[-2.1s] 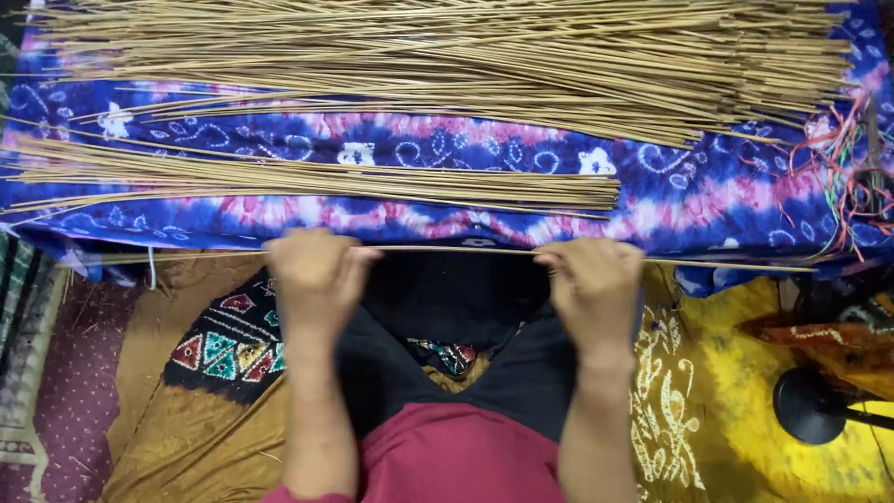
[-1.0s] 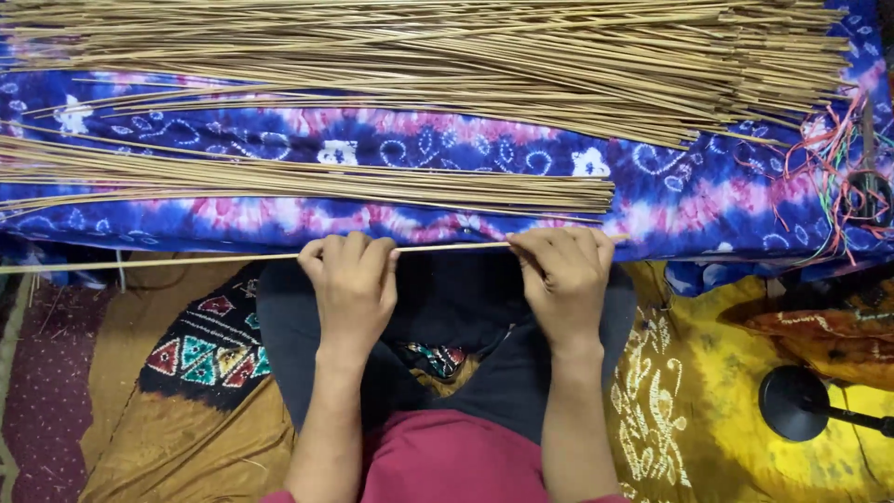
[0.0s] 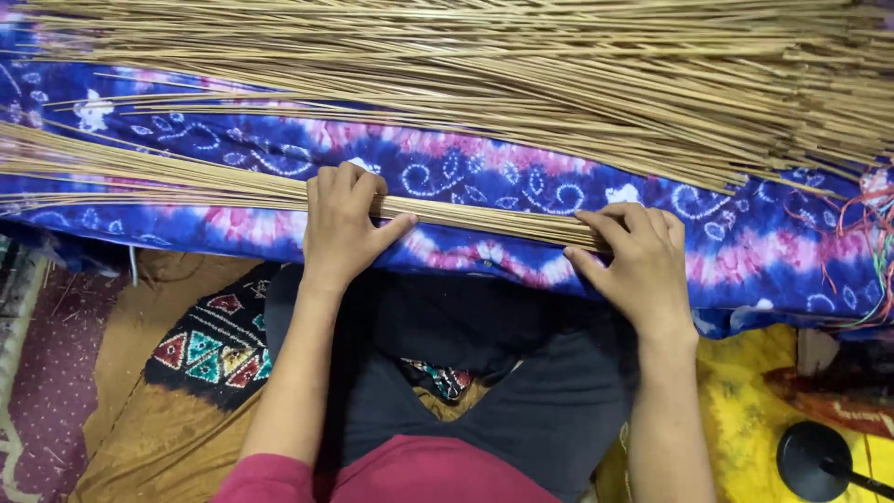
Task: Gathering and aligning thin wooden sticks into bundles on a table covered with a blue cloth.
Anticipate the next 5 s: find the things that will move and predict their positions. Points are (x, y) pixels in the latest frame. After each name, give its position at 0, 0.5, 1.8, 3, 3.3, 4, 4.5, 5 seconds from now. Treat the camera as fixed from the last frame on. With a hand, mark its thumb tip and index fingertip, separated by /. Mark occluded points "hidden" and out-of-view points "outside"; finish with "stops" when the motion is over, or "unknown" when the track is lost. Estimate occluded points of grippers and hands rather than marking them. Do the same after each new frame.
bundle of thin wooden sticks: (310, 196) (285, 193) (304, 209) (308, 204) (310, 201) (309, 191) (296, 196) (305, 212)
left hand: (418, 218)/(381, 197) (421, 221)/(378, 202) (362, 190)/(345, 211) (412, 186)/(395, 208) (404, 181)/(388, 205) (400, 161)/(376, 193) (405, 174)/(380, 203) (381, 222)/(380, 215)
right hand: (566, 248)/(581, 218) (572, 262)/(592, 244) (584, 238)/(588, 204) (648, 195)/(573, 194) (605, 196)/(576, 190) (635, 194)/(589, 183) (545, 253)/(552, 226) (594, 221)/(584, 236)

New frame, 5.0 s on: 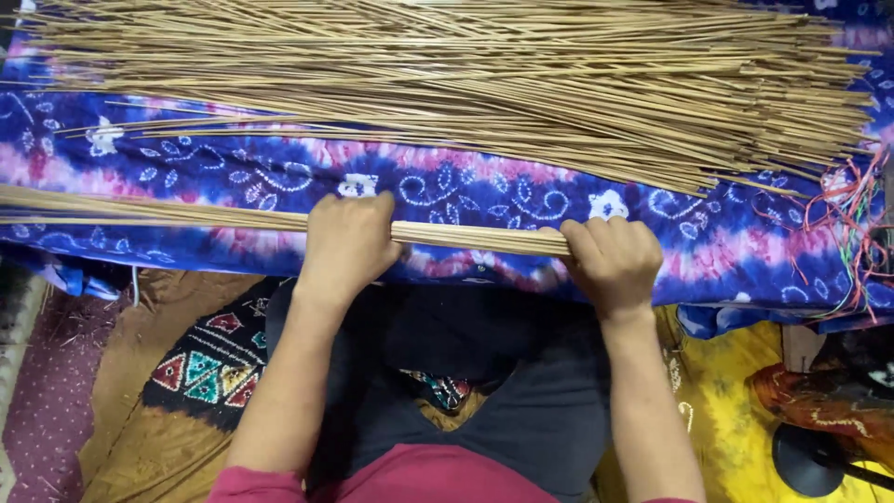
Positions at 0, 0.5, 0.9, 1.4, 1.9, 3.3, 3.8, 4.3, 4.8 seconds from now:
left hand: (380, 231)/(379, 225) (388, 220)/(373, 235) (396, 219)/(400, 236) (402, 220)/(402, 233) (404, 212)/(370, 242) (429, 240)/(385, 233) (441, 239)/(400, 222) (438, 238)/(392, 225) (420, 234)/(380, 220)
right hand: (581, 224)/(572, 239) (672, 205)/(589, 172) (624, 215)/(551, 204) (529, 250)/(542, 234) (534, 279)/(554, 206) (581, 231)/(579, 237) (595, 219)/(596, 223) (674, 205)/(594, 180) (561, 241)/(568, 241)

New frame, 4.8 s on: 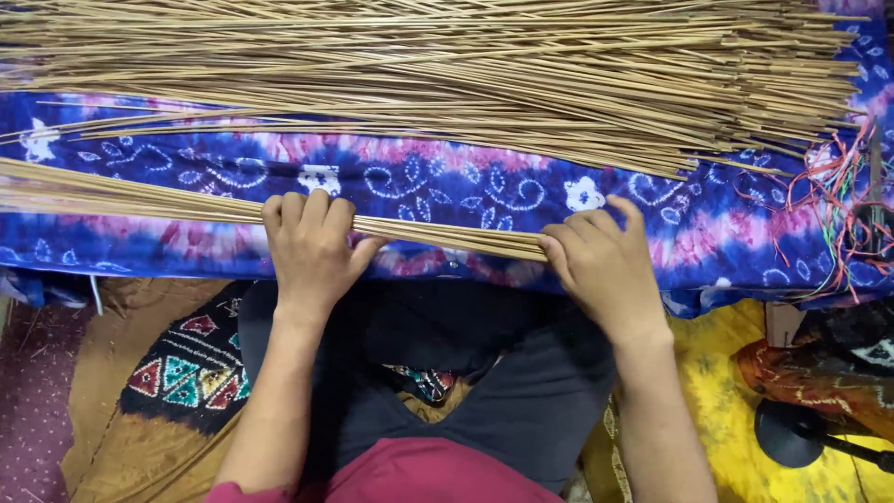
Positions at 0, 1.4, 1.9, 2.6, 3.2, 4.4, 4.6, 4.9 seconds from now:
thin wooden stick: hidden hidden hidden (426, 167) (325, 263) (327, 303) (264, 297) (389, 286)
left hand: (392, 231)/(348, 218) (394, 217)/(368, 184) (410, 162)/(410, 146) (388, 160)/(393, 162) (375, 257)/(373, 259) (390, 291)/(383, 302) (339, 279)/(329, 285) (370, 281)/(360, 289)
right hand: (539, 233)/(546, 232) (577, 219)/(567, 199) (553, 191)/(542, 173) (566, 184)/(562, 168) (511, 266)/(515, 276) (466, 293)/(463, 297) (527, 282)/(525, 284) (504, 283)/(497, 297)

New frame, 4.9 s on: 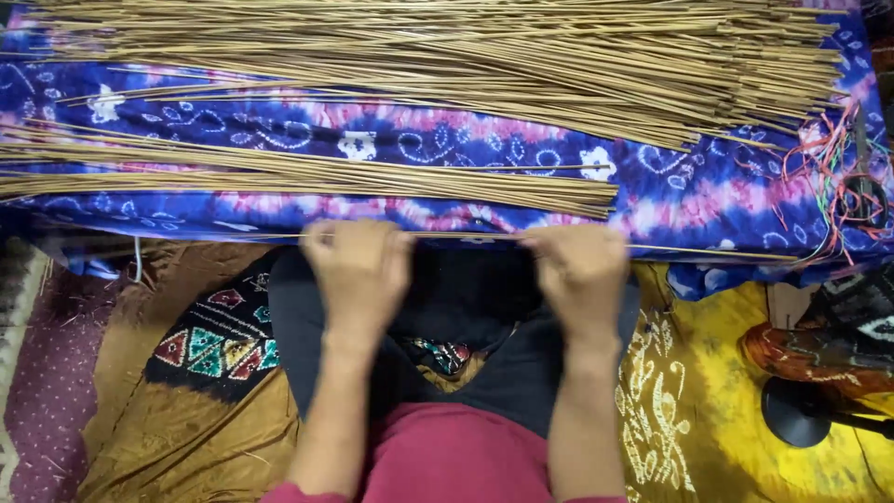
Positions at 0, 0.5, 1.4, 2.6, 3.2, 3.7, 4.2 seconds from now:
thin wooden stick: (426, 235) (395, 208) hidden hidden hidden hidden hidden
left hand: (409, 229)/(398, 237) (317, 211)/(309, 216) (386, 166)/(370, 164) (449, 194)/(414, 170) (425, 195)/(409, 166) (393, 171)/(395, 173) (408, 158)/(404, 176)
right hand: (533, 234)/(527, 246) (591, 223)/(589, 224) (595, 188)/(592, 191) (571, 233)/(584, 214) (589, 211)/(590, 179) (550, 201)/(573, 158) (644, 151)/(568, 148)

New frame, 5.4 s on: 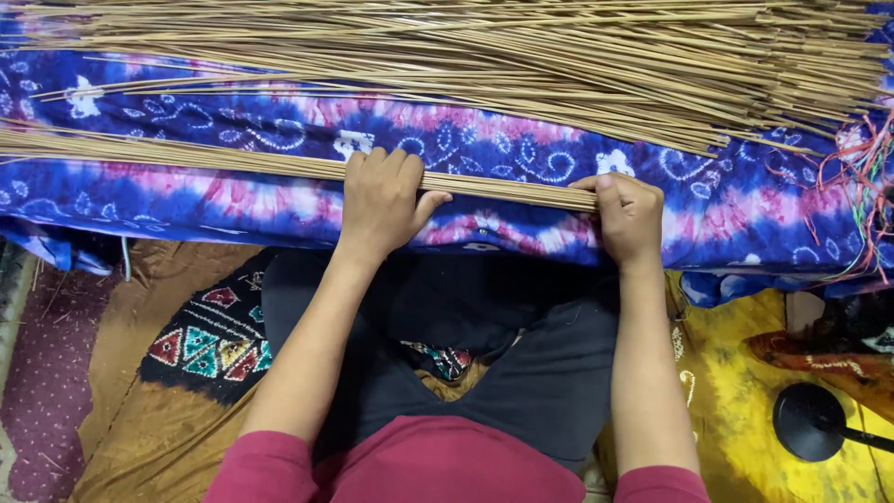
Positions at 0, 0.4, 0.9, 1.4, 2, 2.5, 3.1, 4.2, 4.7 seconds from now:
left hand: (457, 191)/(411, 179) (459, 196)/(412, 186) (452, 191)/(412, 176) (450, 190)/(411, 174) (456, 195)/(424, 166) (451, 190)/(419, 176) (447, 188)/(418, 173) (454, 199)/(417, 182) (448, 196)/(410, 194)
right hand: (601, 178)/(575, 192) (680, 151)/(616, 145) (643, 156)/(571, 176) (585, 179)/(569, 195) (598, 170)/(580, 186) (699, 158)/(632, 136) (590, 181)/(559, 187) (582, 200)/(571, 185) (567, 213)/(569, 191)

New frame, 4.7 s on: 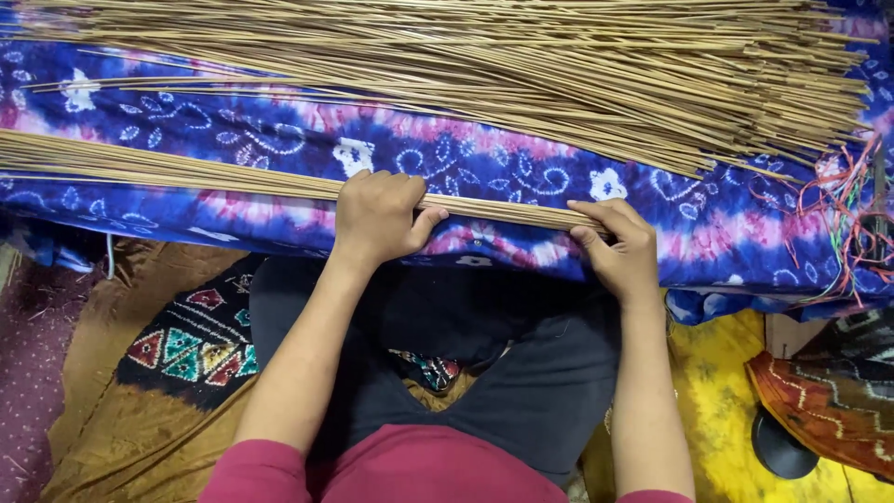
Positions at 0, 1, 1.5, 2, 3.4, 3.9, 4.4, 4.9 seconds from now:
thin wooden stick: hidden hidden hidden hidden hidden (453, 202) (468, 208) (525, 251)
left hand: (449, 207)/(411, 203) (449, 200)/(407, 187) (448, 204)/(414, 184) (426, 177)/(403, 167) (422, 177)/(400, 139) (420, 188)/(404, 187) (428, 191)/(419, 193) (417, 240)/(409, 257)
right hand: (566, 229)/(568, 206) (566, 219)/(563, 197) (559, 221)/(556, 202) (573, 217)/(569, 200) (631, 179)/(625, 175) (544, 216)/(544, 216) (499, 220)/(495, 223) (487, 254)/(470, 254)

